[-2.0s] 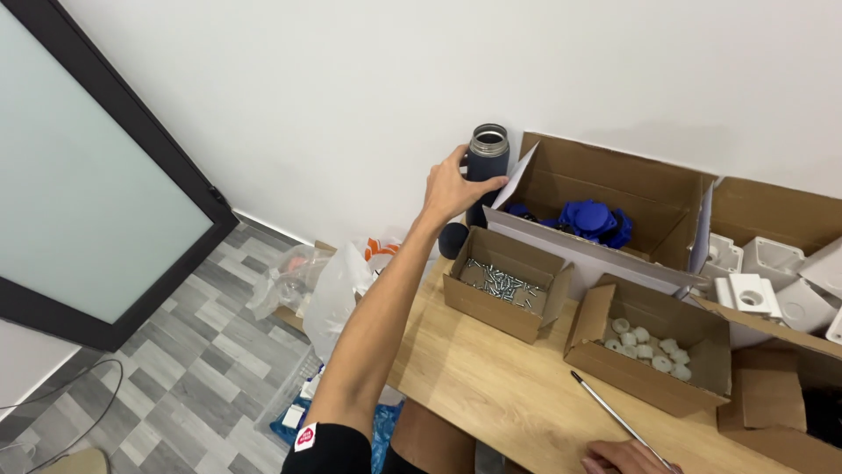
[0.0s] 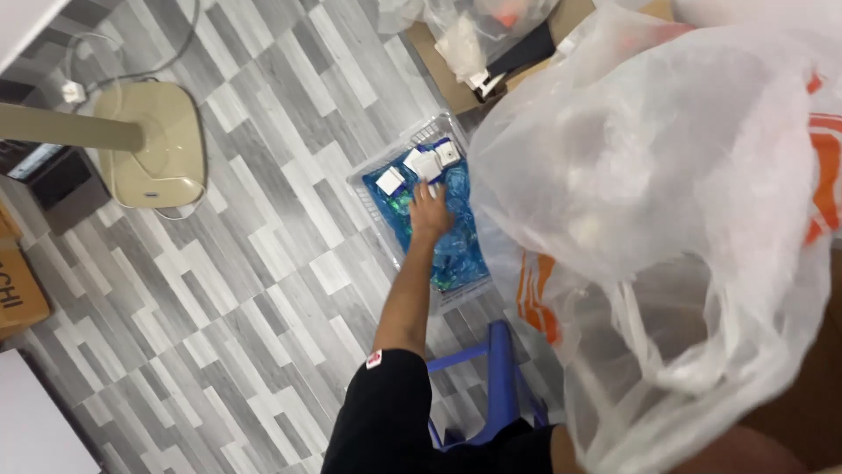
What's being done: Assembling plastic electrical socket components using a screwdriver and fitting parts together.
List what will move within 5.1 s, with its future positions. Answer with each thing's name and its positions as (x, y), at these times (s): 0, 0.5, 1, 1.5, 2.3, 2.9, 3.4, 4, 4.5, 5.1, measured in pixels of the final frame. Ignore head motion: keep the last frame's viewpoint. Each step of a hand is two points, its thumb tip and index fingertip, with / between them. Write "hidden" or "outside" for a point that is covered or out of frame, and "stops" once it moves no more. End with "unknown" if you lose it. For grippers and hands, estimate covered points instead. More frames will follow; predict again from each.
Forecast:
white and blue socket assembly: (424, 165) (411, 149) (467, 245) outside outside outside outside outside outside outside
left hand: (455, 215)/(442, 186) (400, 160)/(414, 140) (474, 247)/(449, 234) outside outside outside outside outside outside outside

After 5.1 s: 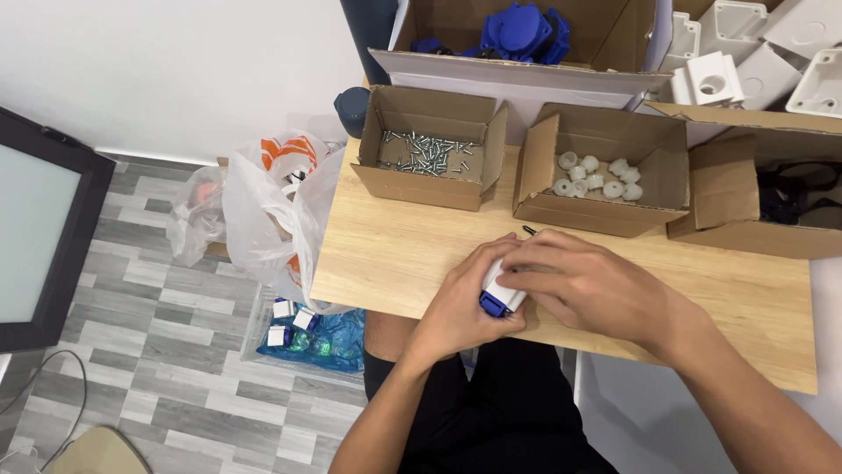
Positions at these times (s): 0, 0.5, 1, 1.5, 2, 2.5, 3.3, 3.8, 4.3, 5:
white plastic threaded cap: hidden hidden hidden (557, 259) (651, 282) (680, 307) (680, 328) (723, 349) (728, 353) (738, 354)
left hand: (522, 314)/(521, 252) (520, 314)/(520, 254) (518, 312)/(518, 252) (522, 313)/(524, 251) (526, 309)/(526, 250) (525, 305)/(530, 250) (530, 302)/(533, 250) stops
right hand: (524, 286)/(506, 289) (532, 287)/(505, 285) (549, 276)/(509, 278) (558, 270)/(551, 252) (635, 297)/(683, 272) (673, 338)/(702, 297) (687, 352)/(734, 328) (748, 362)/(779, 349) (754, 368)/(787, 357) (766, 374)/(798, 373)

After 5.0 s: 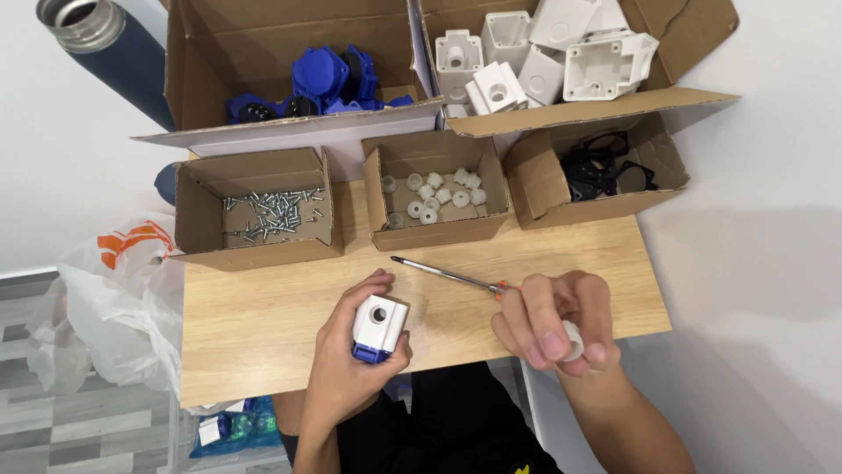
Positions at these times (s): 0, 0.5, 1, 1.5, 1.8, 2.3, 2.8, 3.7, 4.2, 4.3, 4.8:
white and blue socket assembly: (379, 328) (381, 327) (384, 326) (386, 313) (383, 312) (377, 302) stops
orange-handled screwdriver: (489, 286) (489, 286) (489, 286) (489, 286) (489, 286) (517, 355) (507, 356) (512, 349) (515, 346) stops
white plastic threaded cap: (568, 342) (565, 348) (478, 202) (439, 180) stops
left hand: (405, 337)/(388, 287) (407, 337)/(389, 286) (427, 344)/(400, 288) (409, 337)/(374, 277) (419, 338)/(389, 280) (412, 324)/(381, 279) (403, 332)/(384, 284) stops
right hand: (575, 367)/(599, 357) (571, 375)/(595, 361) (465, 230)/(461, 202) (507, 297)/(508, 300) (500, 321)/(507, 288) (551, 372)/(558, 349) (543, 376)/(547, 354) (553, 386)/(558, 334) (557, 370)/(565, 334) (560, 374)/(565, 346) (568, 364)/(566, 333)

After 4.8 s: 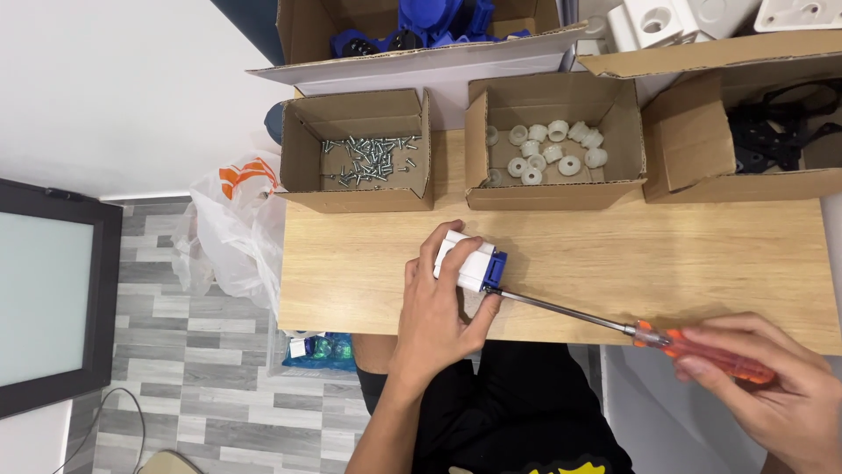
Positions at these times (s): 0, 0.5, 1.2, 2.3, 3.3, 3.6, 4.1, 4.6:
orange-handled screwdriver: (631, 330) (628, 333) (630, 334) (633, 335) (637, 332) (631, 332) (652, 332) (649, 324)
left hand: (493, 299)/(479, 241) (494, 298)/(480, 241) (493, 297)/(481, 240) (495, 296)/(481, 241) (495, 296)/(479, 240) (493, 296)/(478, 241) (498, 297)/(478, 241) (477, 303)/(463, 260)
right hand: (683, 363)/(688, 327) (702, 343)/(668, 334) (688, 355)/(675, 328) (679, 379)/(691, 354) (691, 373)/(702, 348) (707, 341)/(674, 328) (705, 365)/(721, 363) (695, 366)/(724, 358)

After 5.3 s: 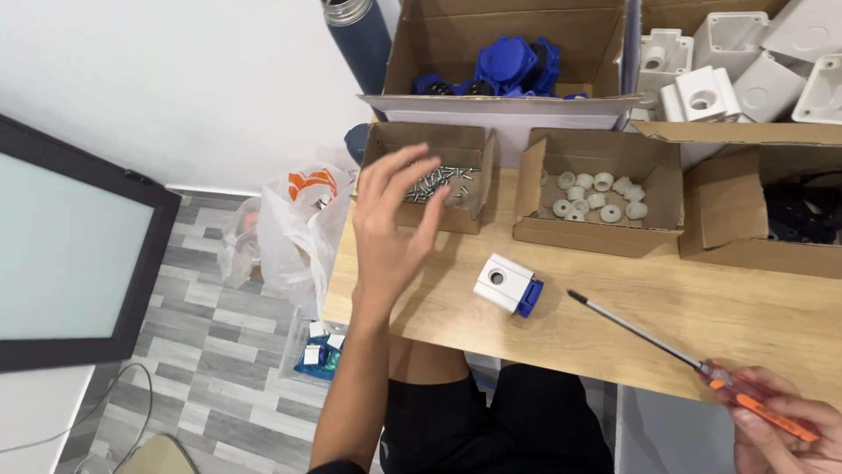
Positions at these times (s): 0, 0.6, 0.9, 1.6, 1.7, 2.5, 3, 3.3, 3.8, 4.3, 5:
orange-handled screwdriver: (697, 366) (675, 358) (662, 374) (653, 373) (651, 373) (652, 371) (652, 370) (647, 373) (660, 370) stops
left hand: (445, 185)/(438, 161) (523, 312)/(516, 273) (514, 309)/(496, 305) (529, 320)/(507, 289) (530, 318)/(522, 270) (526, 323)/(526, 280) stops
right hand: (746, 420)/(773, 411) (749, 407)/(745, 387) (736, 416)/(733, 398) (730, 414)/(724, 394) (728, 411)/(720, 395) (700, 413)/(708, 413) (700, 412)/(713, 390) (709, 389)/(693, 374) (702, 412)/(728, 386) (712, 412)/(727, 404) (710, 413)/(726, 415)

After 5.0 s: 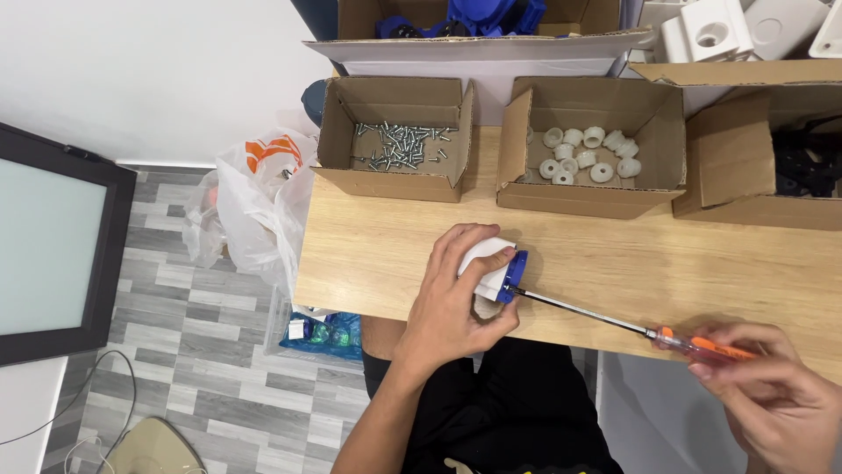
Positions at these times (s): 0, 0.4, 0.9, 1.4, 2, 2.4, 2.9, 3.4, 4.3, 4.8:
orange-handled screwdriver: (651, 333) (650, 340) (649, 339) (648, 336) (651, 339) (652, 331) (678, 339) (648, 332) (693, 326) (693, 328)
left hand: (517, 299)/(509, 254) (514, 299)/(508, 252) (516, 298)/(509, 252) (515, 299)/(509, 253) (514, 298)/(508, 253) (515, 299)/(508, 254) (514, 304)/(508, 255) (525, 311)/(538, 297) unknown
right hand: (701, 377)/(719, 380) (701, 376)/(716, 345) (714, 363)/(706, 341) (712, 355)/(699, 335) (719, 352)/(707, 337) (699, 373)/(724, 333) (745, 372)/(763, 356) (706, 370)/(725, 352) (746, 369)/(755, 349) (745, 371)/(756, 350)

